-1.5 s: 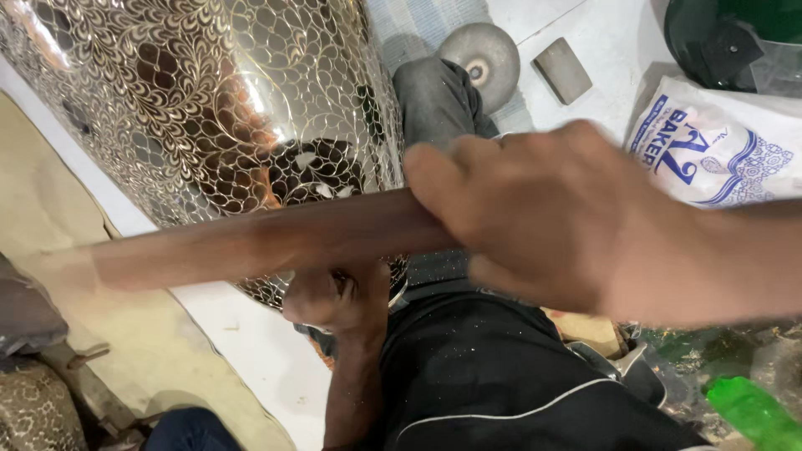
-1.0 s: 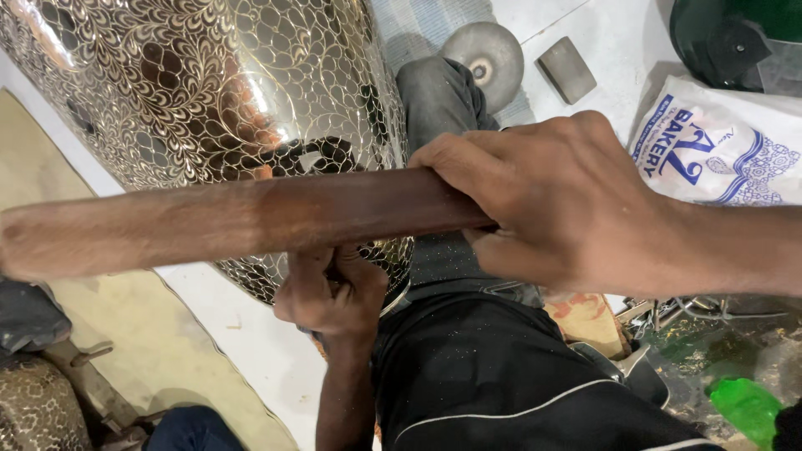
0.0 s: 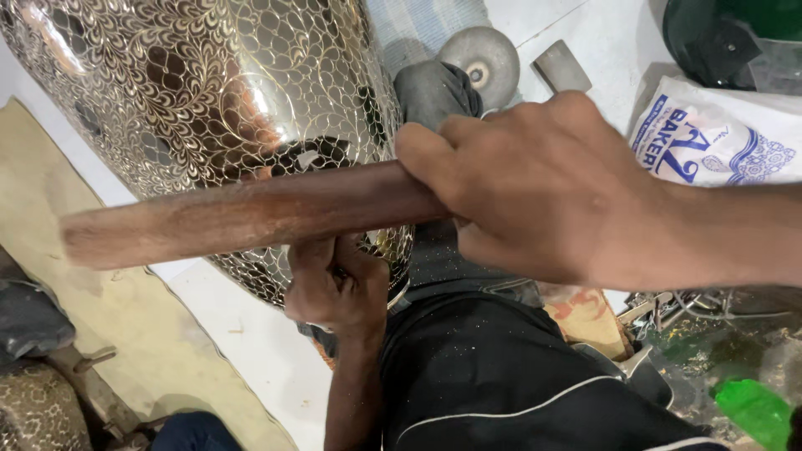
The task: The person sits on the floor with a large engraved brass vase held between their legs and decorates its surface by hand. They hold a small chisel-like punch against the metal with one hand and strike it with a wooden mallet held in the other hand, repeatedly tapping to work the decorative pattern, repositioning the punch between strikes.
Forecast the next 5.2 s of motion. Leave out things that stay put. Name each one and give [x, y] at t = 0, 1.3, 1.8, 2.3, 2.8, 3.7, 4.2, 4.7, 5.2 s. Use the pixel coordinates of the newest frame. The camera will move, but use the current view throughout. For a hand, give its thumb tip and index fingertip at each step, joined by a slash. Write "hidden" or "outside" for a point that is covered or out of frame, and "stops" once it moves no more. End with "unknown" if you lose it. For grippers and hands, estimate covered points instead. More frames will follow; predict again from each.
wooden mallet stick: [294, 209] [286, 172] [219, 95] [231, 208] [189, 200] [150, 187] outside outside outside
left hand: [338, 219]/[327, 224] [321, 217]/[312, 212] [301, 210]/[282, 193] [302, 236]/[294, 234] [290, 243]/[282, 237] [259, 233]/[247, 204] [288, 239]/[272, 233] [265, 228]/[240, 213] [262, 223]/[241, 223]
right hand: [465, 202]/[434, 158] [494, 192]/[459, 134] [454, 199]/[437, 136] [472, 189]/[429, 109] [452, 186]/[393, 118] [473, 155]/[417, 94] [435, 150]/[363, 73] [404, 164]/[344, 59] [378, 105]/outside

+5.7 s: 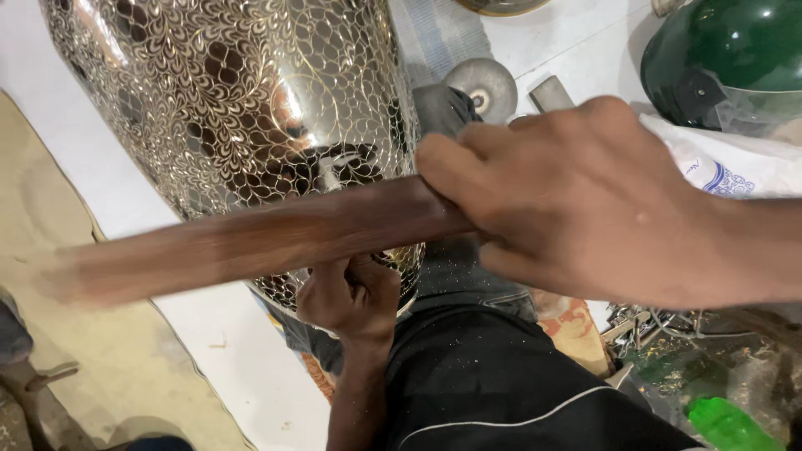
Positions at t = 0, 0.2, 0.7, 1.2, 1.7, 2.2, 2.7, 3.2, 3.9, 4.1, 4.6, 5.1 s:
wooden mallet stick: [301, 234] [346, 218] [269, 213] [267, 240] [266, 266] [308, 246] [298, 243] [545, 54] [449, 98] [353, 123] [295, 232] [296, 202]
small metal punch: hidden hidden hidden hidden hidden hidden hidden [283, 293] [284, 239] [322, 249] [298, 260] [275, 271]
large engraved brass vase: [259, 121] [259, 121] [259, 121] [259, 121] [259, 121] [259, 121] [259, 121] [290, 150] [138, 209] [58, 210] stops
left hand: [353, 257]/[357, 245] [350, 248]/[350, 230] [365, 259]/[361, 249] [370, 258]/[364, 258] [376, 258]/[365, 256] [352, 262]/[338, 233] [356, 263]/[355, 243] [311, 279]/[272, 268] [289, 263]/[257, 225] [315, 267]/[285, 232] [295, 279]/[264, 235] [290, 282]/[247, 243]
right hand: [501, 223]/[481, 187] [488, 231]/[466, 180] [474, 221]/[458, 186] [466, 228]/[455, 190] [472, 221]/[459, 186] [493, 206]/[477, 191] [494, 229]/[474, 192] [502, 159]/[523, 131] [423, 251]/[437, 217] [428, 245]/[428, 197] [486, 264]/[455, 210] [499, 255]/[476, 196]

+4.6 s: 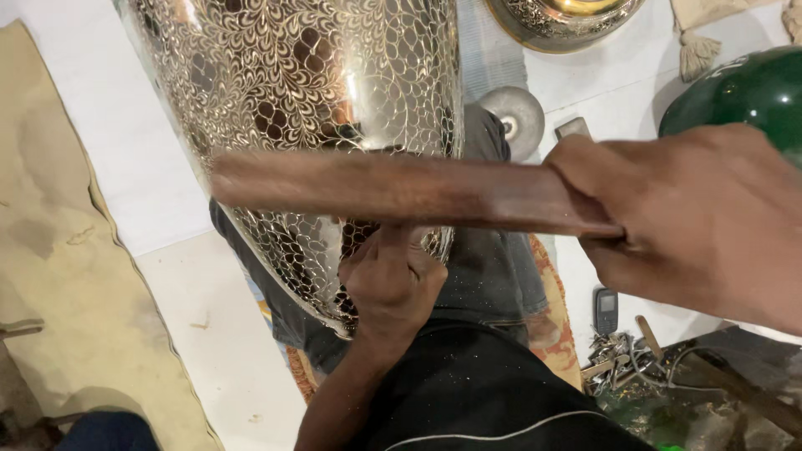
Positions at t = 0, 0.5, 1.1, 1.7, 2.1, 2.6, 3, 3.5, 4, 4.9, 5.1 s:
wooden mallet stick: [420, 192] [415, 167] [525, 193] [246, 190] [279, 217] [207, 228] [240, 230] [228, 229] [237, 207] [265, 189] [273, 179]
small metal punch: [435, 214] [408, 221] [319, 254] [260, 260] hidden hidden hidden hidden hidden hidden hidden
large engraved brass vase: [320, 125] [320, 125] [276, 139] [159, 137] stops
left hand: [403, 235]/[402, 188] [412, 234]/[397, 191] [340, 266]/[324, 247] [267, 254]/[230, 241] [266, 266]/[230, 241] [267, 271]/[236, 243] [263, 251]/[246, 231] [259, 248]/[249, 236] [267, 240]/[235, 215] [282, 224]/[274, 201] [285, 227]/[272, 192]
right hand: [603, 244]/[583, 194] [602, 240]/[596, 186] [497, 262]/[508, 260] [384, 242]/[359, 174] [431, 214]/[399, 174] [389, 220]/[365, 178] [393, 211]/[367, 176] [375, 205]/[354, 172] [392, 185]/[375, 146] [434, 168]/[412, 129] [451, 157]/[430, 122]

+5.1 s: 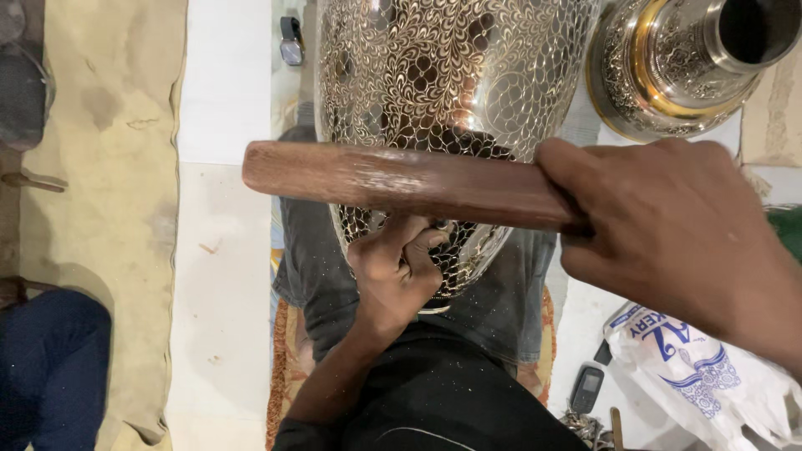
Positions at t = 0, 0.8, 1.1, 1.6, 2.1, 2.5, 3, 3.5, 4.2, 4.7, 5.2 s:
wooden mallet stick: [426, 184] [464, 93] [436, 105] [474, 98] [475, 137] [524, 93] [495, 120] [464, 169] [518, 93] [595, 85] [558, 74]
small metal punch: hidden [467, 213] [471, 213] [478, 213] [484, 215] [489, 214] [492, 207] [493, 202] [495, 197] [497, 199] [498, 189]
left hand: [418, 228]/[432, 197] [436, 224]/[459, 190] [436, 228]/[462, 195] [440, 234]/[470, 197] [444, 241]/[477, 197] [445, 245]/[476, 195] [447, 241]/[482, 187] [453, 222]/[478, 175] [459, 244]/[486, 183] [452, 245]/[486, 177] [450, 237]/[485, 171]
right hand: [596, 235]/[596, 200] [589, 228]/[589, 185] [605, 223]/[607, 185] [603, 225]/[629, 195] [626, 253]/[622, 216] [609, 225]/[629, 208] [584, 218]/[583, 181] [613, 204]/[602, 183] [629, 216]/[647, 195] [633, 206]/[644, 189] [630, 210]/[638, 186]

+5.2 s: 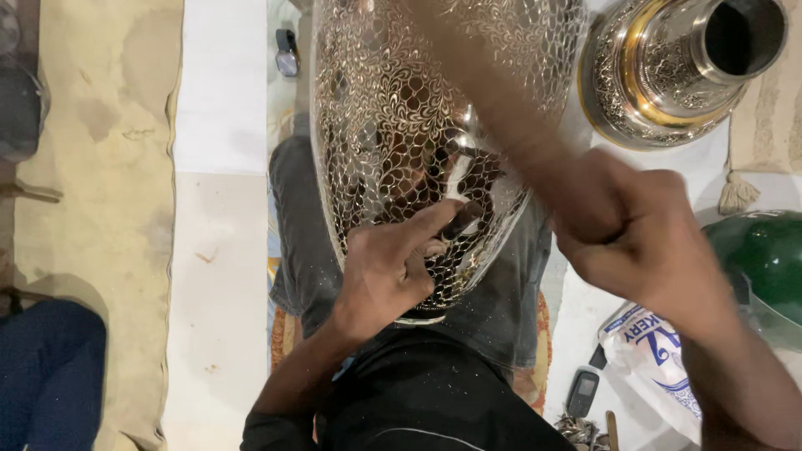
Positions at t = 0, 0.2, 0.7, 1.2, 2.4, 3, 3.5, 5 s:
wooden mallet stick: [508, 113] [483, 142] [561, 215] [562, 177] [568, 155] [592, 164] [657, 166] [794, 226]
small metal punch: [460, 220] [420, 211] [463, 195] [500, 214] [538, 209] [551, 210] [568, 216] [611, 235]
large engraved brass vase: [435, 119] [438, 114] [457, 109] [546, 118] stops
left hand: [416, 267]/[445, 204] [400, 224]/[425, 183] [427, 218]/[456, 177] [459, 240]/[499, 197] [484, 233]/[540, 194] [496, 232]/[554, 194] [510, 233]/[572, 209] [537, 235]/[615, 219]
right hand: [581, 245]/[588, 221] [544, 241]/[549, 212] [508, 282]/[518, 277] [551, 265]/[573, 254] [644, 245]/[647, 215] [640, 256]/[642, 230] [638, 270]/[653, 254] [653, 289]/[677, 282]

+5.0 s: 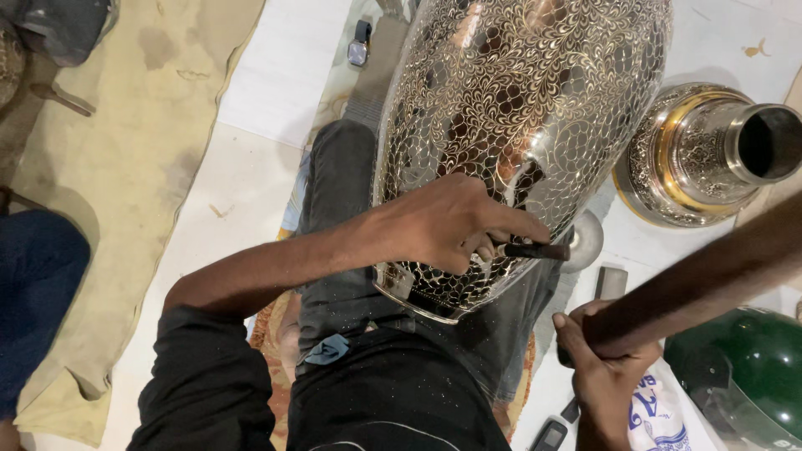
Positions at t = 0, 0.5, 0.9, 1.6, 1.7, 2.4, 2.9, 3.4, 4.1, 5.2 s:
wooden mallet stick: [702, 282] [703, 280] [590, 266] [569, 280] [583, 286] [550, 305] [552, 300] [554, 310] [555, 351] [626, 349]
small metal punch: [533, 251] [537, 261] [531, 272] [518, 292] [521, 298] [496, 318] [495, 321] [486, 320] [484, 324] [484, 344]
left hand: [466, 238]/[539, 236] [466, 257]/[543, 246] [467, 263]/[537, 257] [460, 282]/[525, 277] [464, 282]/[519, 284] [440, 308]/[501, 312] [435, 315]/[499, 311] [422, 315]/[488, 309] [422, 320]/[488, 315] [424, 320]/[491, 334]
right hand: [568, 321]/[591, 319] [570, 328]/[590, 325] [569, 341]/[587, 335] [553, 359]/[571, 350] [554, 358]/[578, 359] [548, 382]/[566, 385] [556, 390]/[570, 384] [555, 394]/[566, 385] [533, 402]/[543, 396] [520, 394]/[536, 395]

